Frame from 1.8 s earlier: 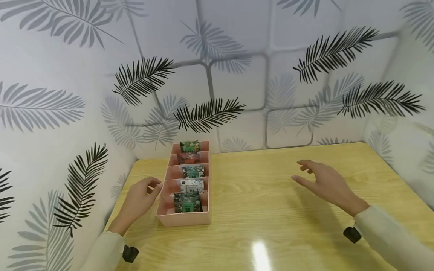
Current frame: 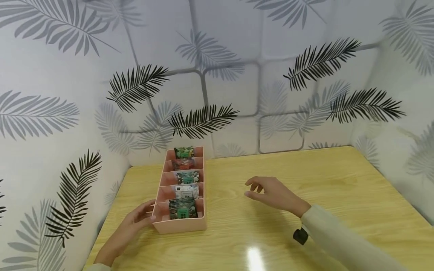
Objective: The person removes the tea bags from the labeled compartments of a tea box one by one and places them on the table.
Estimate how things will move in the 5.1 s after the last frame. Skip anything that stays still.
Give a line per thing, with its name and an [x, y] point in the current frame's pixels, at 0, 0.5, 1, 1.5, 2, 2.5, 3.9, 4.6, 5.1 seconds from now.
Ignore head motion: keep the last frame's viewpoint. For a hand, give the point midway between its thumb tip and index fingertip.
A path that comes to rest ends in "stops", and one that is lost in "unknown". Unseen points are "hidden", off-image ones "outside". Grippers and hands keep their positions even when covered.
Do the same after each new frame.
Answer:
dark tea bag with green label: [183, 211] [183, 211] [183, 211] [183, 211] [183, 211] [183, 210] [185, 199] [201, 181] [213, 173]
right hand: [245, 185] [223, 184] [206, 185] [193, 199] [193, 202] [193, 205] [196, 185] [210, 167] [221, 160]

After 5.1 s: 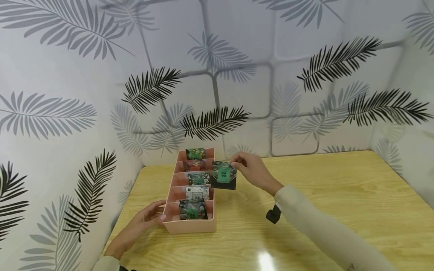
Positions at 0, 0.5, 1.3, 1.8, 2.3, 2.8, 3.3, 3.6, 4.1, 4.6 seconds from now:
right hand: [231, 162] [237, 158] [237, 159] [237, 160] [237, 161] [236, 161] [238, 159] [237, 160] [228, 166] [210, 180]

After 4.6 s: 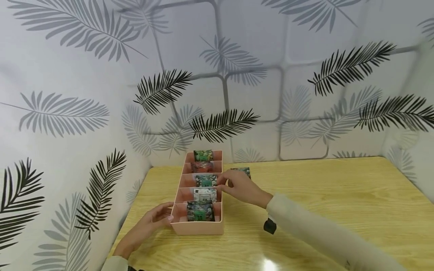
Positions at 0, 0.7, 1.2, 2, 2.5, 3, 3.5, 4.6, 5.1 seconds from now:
dark tea bag with green label: [199, 213] [199, 213] [199, 213] [200, 213] [201, 211] [207, 199] [216, 190] [244, 175] [256, 173]
right hand: [218, 182] [210, 204] [209, 204] [208, 208] [210, 197] [217, 184] [226, 175] [251, 164] [260, 160]

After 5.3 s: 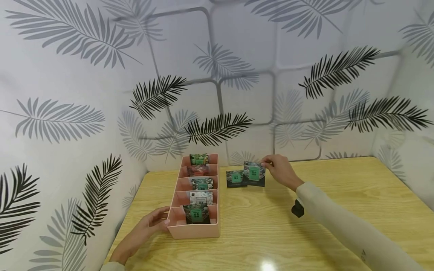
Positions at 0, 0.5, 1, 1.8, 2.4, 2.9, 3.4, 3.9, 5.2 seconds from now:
right hand: [258, 162] [262, 162] [265, 162] [263, 165] [265, 163] [265, 162] [255, 166] [240, 175] [206, 197]

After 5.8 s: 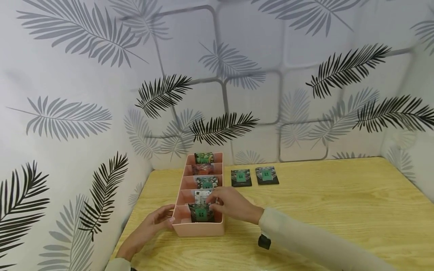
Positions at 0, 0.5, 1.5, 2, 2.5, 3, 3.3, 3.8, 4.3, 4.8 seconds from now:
dark tea bag with green label: [201, 213] [201, 215] [208, 196] [222, 188] [240, 181] [259, 173] [268, 170] [280, 169] [289, 170] [294, 173]
right hand: [209, 200] [209, 203] [218, 183] [231, 175] [248, 169] [265, 163] [273, 160] [283, 159] [292, 158] [296, 161]

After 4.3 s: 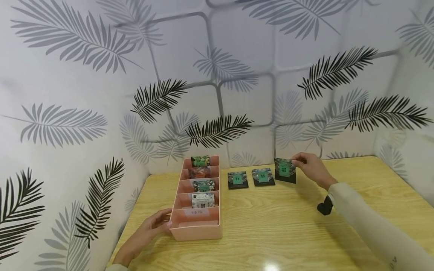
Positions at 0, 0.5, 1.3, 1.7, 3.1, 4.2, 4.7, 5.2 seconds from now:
right hand: [287, 159] [291, 161] [288, 162] [287, 163] [273, 159] [236, 172] [218, 186] [211, 191]

